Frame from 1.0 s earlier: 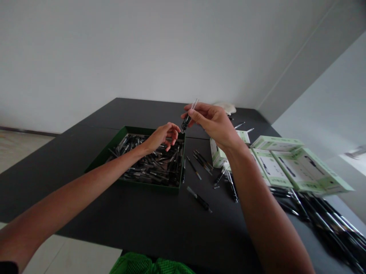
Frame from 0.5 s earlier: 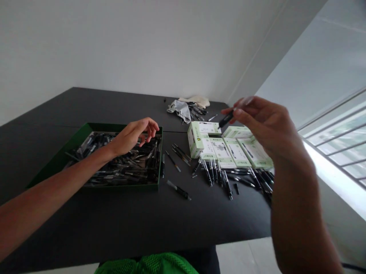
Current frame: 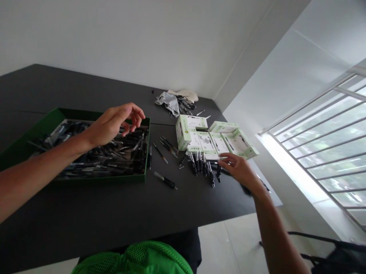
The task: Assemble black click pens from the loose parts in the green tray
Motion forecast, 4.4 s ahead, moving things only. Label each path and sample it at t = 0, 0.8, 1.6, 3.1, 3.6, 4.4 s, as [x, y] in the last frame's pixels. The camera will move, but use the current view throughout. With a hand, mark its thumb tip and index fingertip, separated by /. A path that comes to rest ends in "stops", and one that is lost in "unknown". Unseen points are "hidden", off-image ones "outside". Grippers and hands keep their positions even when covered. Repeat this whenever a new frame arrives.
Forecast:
clear pen barrel with black grip: hidden hidden hidden hidden [225, 149] [180, 138]
left hand: [133, 106]/[143, 119] [133, 105]/[138, 120] [144, 163]/[136, 176] [158, 234]/[146, 234] [126, 148]/[126, 153] [133, 128]/[136, 128]
right hand: [218, 161]/[218, 158] [212, 158]/[214, 153] [208, 189]/[204, 190] [230, 165]/[232, 165] [222, 148]/[222, 147] [179, 135]/[175, 133]

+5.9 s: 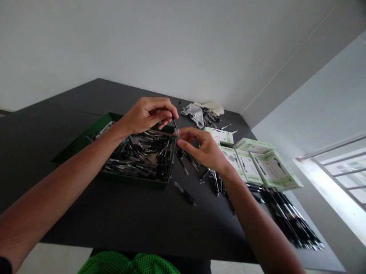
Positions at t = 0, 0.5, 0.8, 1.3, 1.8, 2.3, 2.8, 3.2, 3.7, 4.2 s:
clear pen barrel with black grip: [177, 142] [177, 145] [176, 144] [176, 145] [177, 144] [192, 130] [200, 124] [221, 118] [213, 123] [201, 129]
thin black ink refill: [174, 123] [176, 129] [177, 134] hidden hidden hidden hidden hidden hidden hidden
left hand: [176, 115]/[175, 120] [182, 125]/[185, 124] [183, 130]/[181, 128] [182, 130]/[188, 118] [181, 131]/[183, 124] [163, 94]/[177, 98] [166, 96]/[180, 104] [168, 99]/[181, 107] [169, 101]/[182, 110] [169, 102]/[182, 111]
right hand: [175, 141]/[171, 138] [172, 142]/[171, 138] [173, 142]/[174, 141] [174, 141]/[172, 138] [177, 139]/[175, 135] [186, 132]/[186, 130] [197, 124]/[199, 122] [216, 116]/[215, 113] [204, 126]/[205, 123] [202, 127]/[203, 123]

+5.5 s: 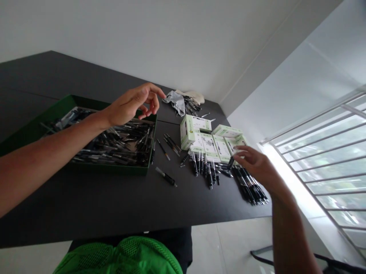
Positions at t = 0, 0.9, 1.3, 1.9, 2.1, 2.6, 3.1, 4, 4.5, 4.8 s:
clear pen barrel with black grip: [166, 177] [166, 177] [166, 177] [167, 168] [177, 126] [158, 96] [162, 88] [167, 96] stops
left hand: [149, 89]/[165, 101] [148, 88]/[163, 100] [149, 87]/[163, 101] [138, 120]/[138, 127] [132, 139]/[132, 143] [135, 143]/[134, 147] [134, 134]/[126, 139] [125, 146]/[122, 160] [130, 129]/[135, 134] [127, 153]/[116, 161]
right hand: [233, 155]/[233, 150] [218, 162]/[220, 157] [217, 156]/[216, 154] [171, 169]/[167, 167] [177, 129]/[175, 127] [163, 104]/[162, 103] [170, 99]/[164, 98] [168, 106]/[167, 106] [171, 107]/[169, 106] [170, 108]/[169, 109]

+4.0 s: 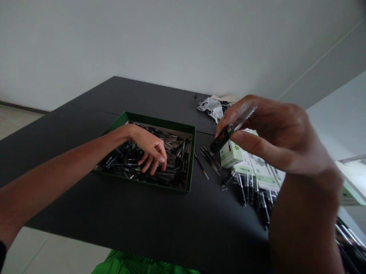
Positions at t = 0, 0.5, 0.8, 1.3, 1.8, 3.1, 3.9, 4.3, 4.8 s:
clear pen barrel with black grip: hidden [223, 128] hidden hidden hidden hidden hidden [229, 127] [237, 128]
left hand: [166, 162]/[163, 174] [170, 144]/[174, 148] [168, 167]/[158, 174] [170, 161]/[169, 165] [165, 159]/[164, 158] [164, 160]/[165, 164] [169, 152]/[169, 158] [166, 155]/[165, 156] [146, 151]/[152, 152]

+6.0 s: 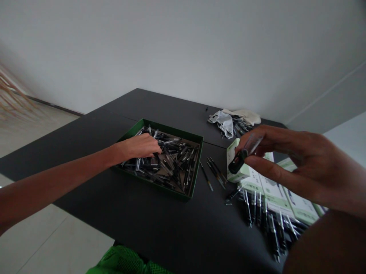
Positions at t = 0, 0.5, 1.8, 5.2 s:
left hand: [150, 155]/[157, 155] [145, 156]/[153, 154] [155, 143]/[157, 137] [151, 177]/[151, 184]

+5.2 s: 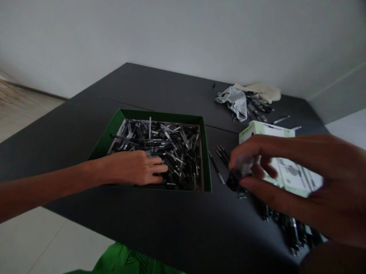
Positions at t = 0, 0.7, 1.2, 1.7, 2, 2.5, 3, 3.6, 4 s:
clear pen barrel with black grip: hidden [291, 231] [249, 157] [234, 163] [235, 164] [243, 158] [249, 151] outside hidden
thin black ink refill: hidden hidden [279, 107] [260, 134] [255, 135] [265, 145] hidden hidden hidden
left hand: [152, 171]/[154, 178] [168, 180]/[165, 185] unknown

